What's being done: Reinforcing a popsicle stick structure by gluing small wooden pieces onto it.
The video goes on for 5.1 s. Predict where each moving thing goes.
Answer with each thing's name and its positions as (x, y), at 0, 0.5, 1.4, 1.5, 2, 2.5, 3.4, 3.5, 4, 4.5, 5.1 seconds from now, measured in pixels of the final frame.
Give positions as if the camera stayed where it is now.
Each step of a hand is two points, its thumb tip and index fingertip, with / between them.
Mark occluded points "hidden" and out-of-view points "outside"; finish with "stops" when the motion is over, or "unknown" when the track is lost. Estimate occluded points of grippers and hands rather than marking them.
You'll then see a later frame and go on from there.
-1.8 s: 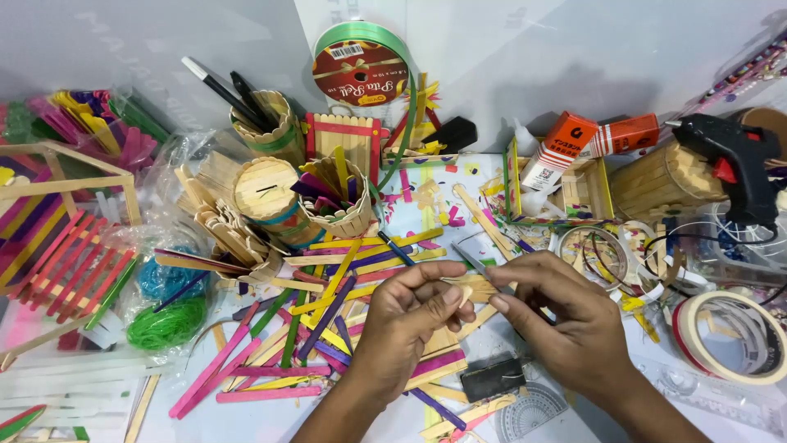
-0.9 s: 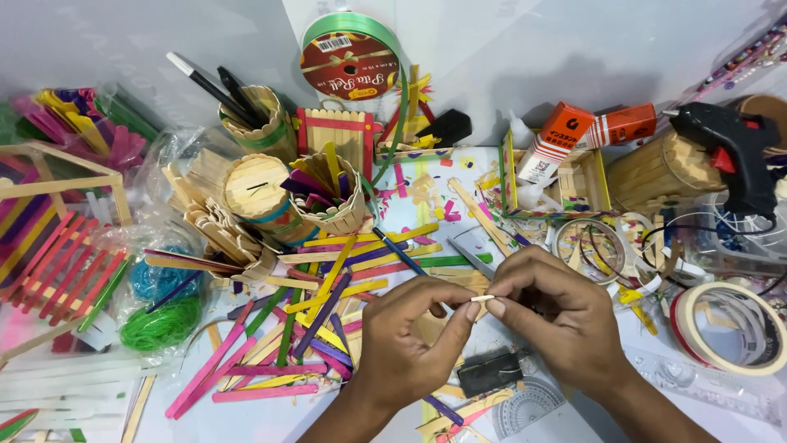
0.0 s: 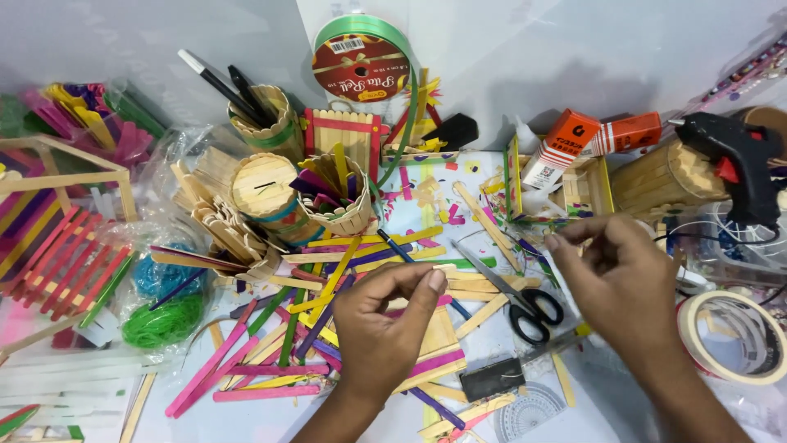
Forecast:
small plain wooden piece: (440, 272) (439, 271) (456, 277) (455, 277) (455, 275) (457, 277) (460, 278) (460, 278) (460, 278) (455, 278) (458, 290)
small white glue bottle: (534, 198) (537, 199) (565, 253) (570, 255) (564, 262) (566, 263) (568, 264) (568, 264) (571, 262) (620, 205) (540, 198)
left hand: (439, 275)/(441, 271) (438, 276)/(441, 269) (457, 287)/(453, 277) (456, 286)/(452, 276) (455, 283)/(449, 278) (457, 283)/(451, 279) (459, 286)/(453, 281) (459, 286)/(453, 281) (459, 286)/(453, 281) (459, 288)/(455, 282) (458, 299)/(459, 299)
right hand: (553, 241)/(567, 238) (530, 207)/(546, 207) (568, 269)/(563, 238) (574, 269)/(573, 244) (575, 274)/(572, 250) (578, 272)/(574, 250) (582, 272)/(576, 250) (583, 270)/(577, 253) (582, 270)/(577, 252) (610, 224)/(617, 184) (549, 200)/(552, 183)

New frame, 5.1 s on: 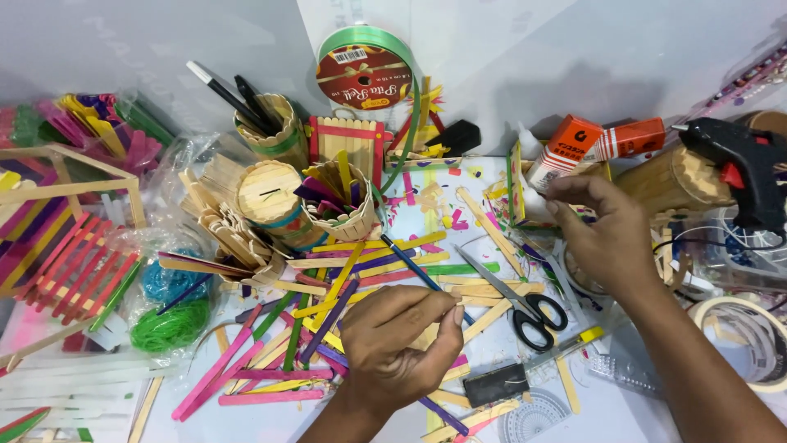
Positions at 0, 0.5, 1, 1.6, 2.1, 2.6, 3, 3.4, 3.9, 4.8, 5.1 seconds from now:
small plain wooden piece: (456, 298) (461, 303) (489, 329) (478, 327) (485, 341) (485, 340) (481, 332) (481, 339) (414, 284) (401, 263) (392, 255)
left hand: (457, 307)/(457, 307) (460, 311)/(461, 309) (483, 333)/(481, 327) (471, 327)/(468, 324) (479, 338)/(481, 335) (480, 341)/(482, 332) (473, 334)/(474, 327) (478, 337)/(476, 334) (413, 291)/(406, 286) (398, 272)/(390, 262) (383, 263)/(389, 253)
right hand: (549, 207)/(553, 190) (549, 227)/(552, 213) (491, 334)/(492, 325) (490, 339)/(492, 314) (493, 347)/(489, 334) (492, 347)/(492, 336) (489, 342)/(491, 322) (486, 346)/(483, 337) (474, 252)/(466, 241) (440, 196)/(440, 189) (444, 196)/(442, 206)

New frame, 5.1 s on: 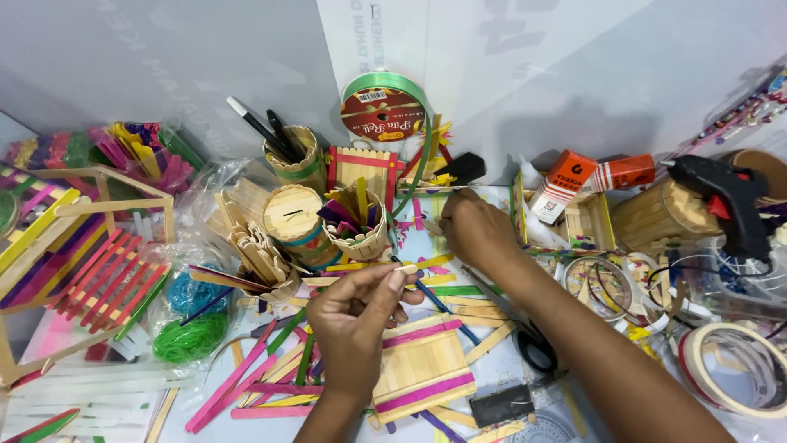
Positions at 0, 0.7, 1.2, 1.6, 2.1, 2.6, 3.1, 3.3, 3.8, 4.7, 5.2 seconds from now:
small plain wooden piece: (406, 269) (444, 287) (477, 305) (469, 301) (474, 297) (468, 303) (475, 326) stops
left hand: (397, 276)/(402, 268) (440, 297)/(436, 286) (472, 323)/(475, 311) (467, 319)/(468, 306) (464, 314)/(473, 302) (470, 311)/(461, 294) (483, 339)/(467, 315) (482, 338)/(469, 317) (482, 335)/(467, 316) (473, 321)/(472, 309) (469, 316)/(471, 315)
right hand: (451, 220)/(449, 229) (461, 297)/(460, 286) (481, 312)/(473, 297) (479, 315)/(473, 302) (479, 314)/(477, 297) (472, 320)/(473, 308) (480, 340)/(487, 328) (484, 341)/(485, 331) (479, 339)/(481, 326) (478, 326)/(487, 320) (478, 329)/(483, 314)

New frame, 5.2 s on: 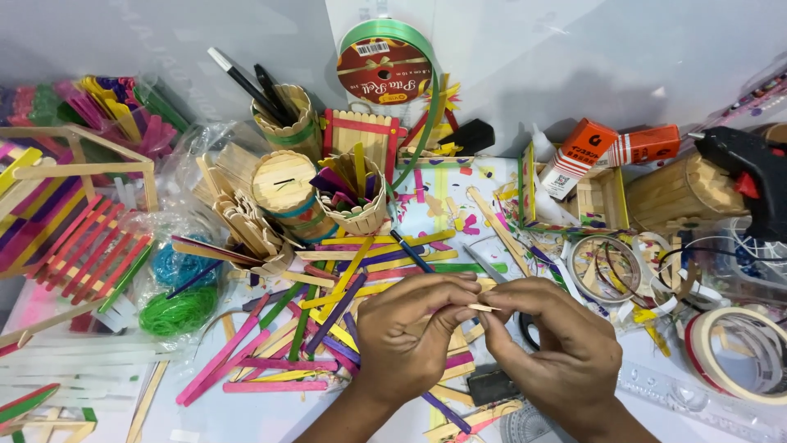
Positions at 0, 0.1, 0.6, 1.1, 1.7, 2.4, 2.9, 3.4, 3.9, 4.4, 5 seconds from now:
small plain wooden piece: (481, 308) (478, 307) (474, 298) (477, 302) (493, 311) (483, 306) (484, 305) (493, 309) (488, 314) (488, 318) (502, 316)
left hand: (475, 301)/(477, 300) (474, 301)/(475, 302) (470, 297)/(475, 287) (471, 300)/(470, 294) (481, 308)/(487, 293) (475, 308)/(478, 304) (477, 307)/(479, 303) (480, 315)/(488, 307) (481, 316)/(483, 311) (480, 320)/(483, 313) (486, 323)/(499, 321)
right hand: (483, 314)/(490, 299) (482, 314)/(490, 301) (480, 311)/(483, 290) (482, 310)/(485, 296) (509, 318)/(502, 306) (493, 317)/(483, 293) (492, 314)/(481, 293) (503, 313)/(491, 296) (497, 320)/(486, 301) (495, 326)/(484, 303) (509, 320)/(496, 304)

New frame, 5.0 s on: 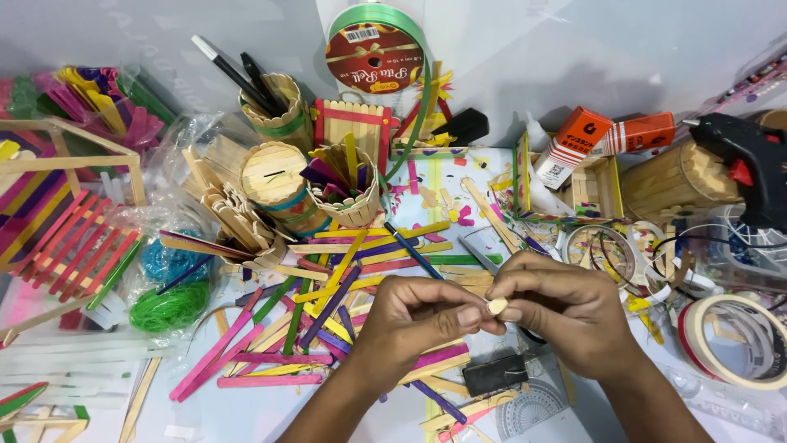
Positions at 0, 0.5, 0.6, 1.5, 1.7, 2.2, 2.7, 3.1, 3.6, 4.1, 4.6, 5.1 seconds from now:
small plain wooden piece: (497, 306) (482, 300) (480, 299) (461, 301) (458, 302) (455, 300) (454, 288) (456, 286) (456, 285) (456, 286) (456, 285) (483, 301)
small white glue bottle: (544, 197) (544, 197) (544, 197) (544, 197) (548, 196) (560, 174) (585, 244) (583, 262) (586, 265) (586, 265) (599, 253) (550, 284)
left hand: (480, 314)/(493, 312) (475, 304)/(480, 301) (474, 303)/(474, 299) (457, 304)/(455, 305) (452, 305)/(453, 307) (448, 303)/(448, 304) (450, 291)/(448, 294) (450, 290)/(449, 292) (451, 289)/(450, 291) (448, 290)/(450, 291) (452, 289)/(451, 292) (481, 307)/(479, 304)
right hand: (503, 311)/(490, 295) (487, 308)/(476, 290) (488, 306)/(474, 287) (576, 211)/(581, 197) (538, 204)/(550, 174) (555, 178)/(561, 171) (588, 266)/(579, 225) (582, 282)/(573, 251) (585, 282)/(575, 250) (584, 282)/(576, 248) (596, 267)/(594, 240) (513, 298)/(505, 281)

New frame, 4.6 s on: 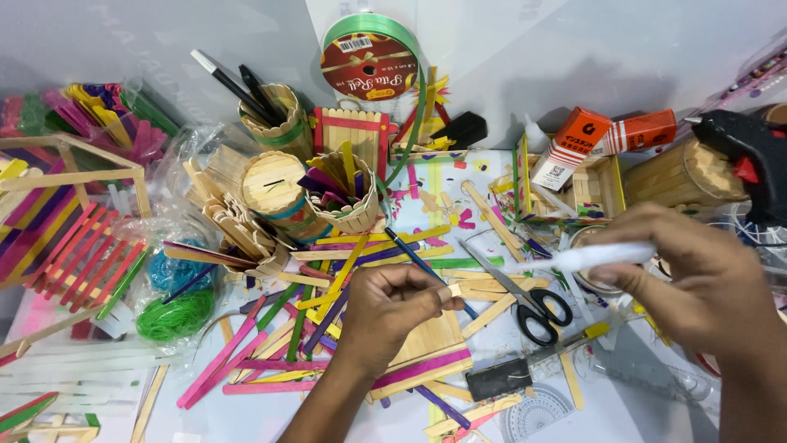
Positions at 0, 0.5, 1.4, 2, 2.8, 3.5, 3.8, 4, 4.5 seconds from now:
small plain wooden piece: (454, 290) (479, 307) (496, 329) (497, 332) (472, 309) (479, 317) (487, 294) (491, 300) (487, 306)
small white glue bottle: (596, 256) (548, 288) (558, 326) (559, 328) (558, 324) (535, 332) (547, 295) (543, 294) (535, 304)
left hand: (449, 295)/(448, 297) (476, 313)/(474, 310) (491, 330)/(485, 325) (490, 331)/(484, 329) (470, 309)/(470, 301) (474, 317)/(472, 312) (468, 299)/(476, 287) (486, 311)/(485, 279) (488, 310)/(487, 296)
right hand: (594, 270)/(592, 243) (511, 303)/(503, 285) (501, 335)/(504, 326) (502, 336)/(503, 327) (496, 332)/(497, 292) (481, 330)/(481, 309) (494, 308)/(492, 294) (500, 310)/(492, 297) (499, 317)/(489, 303)

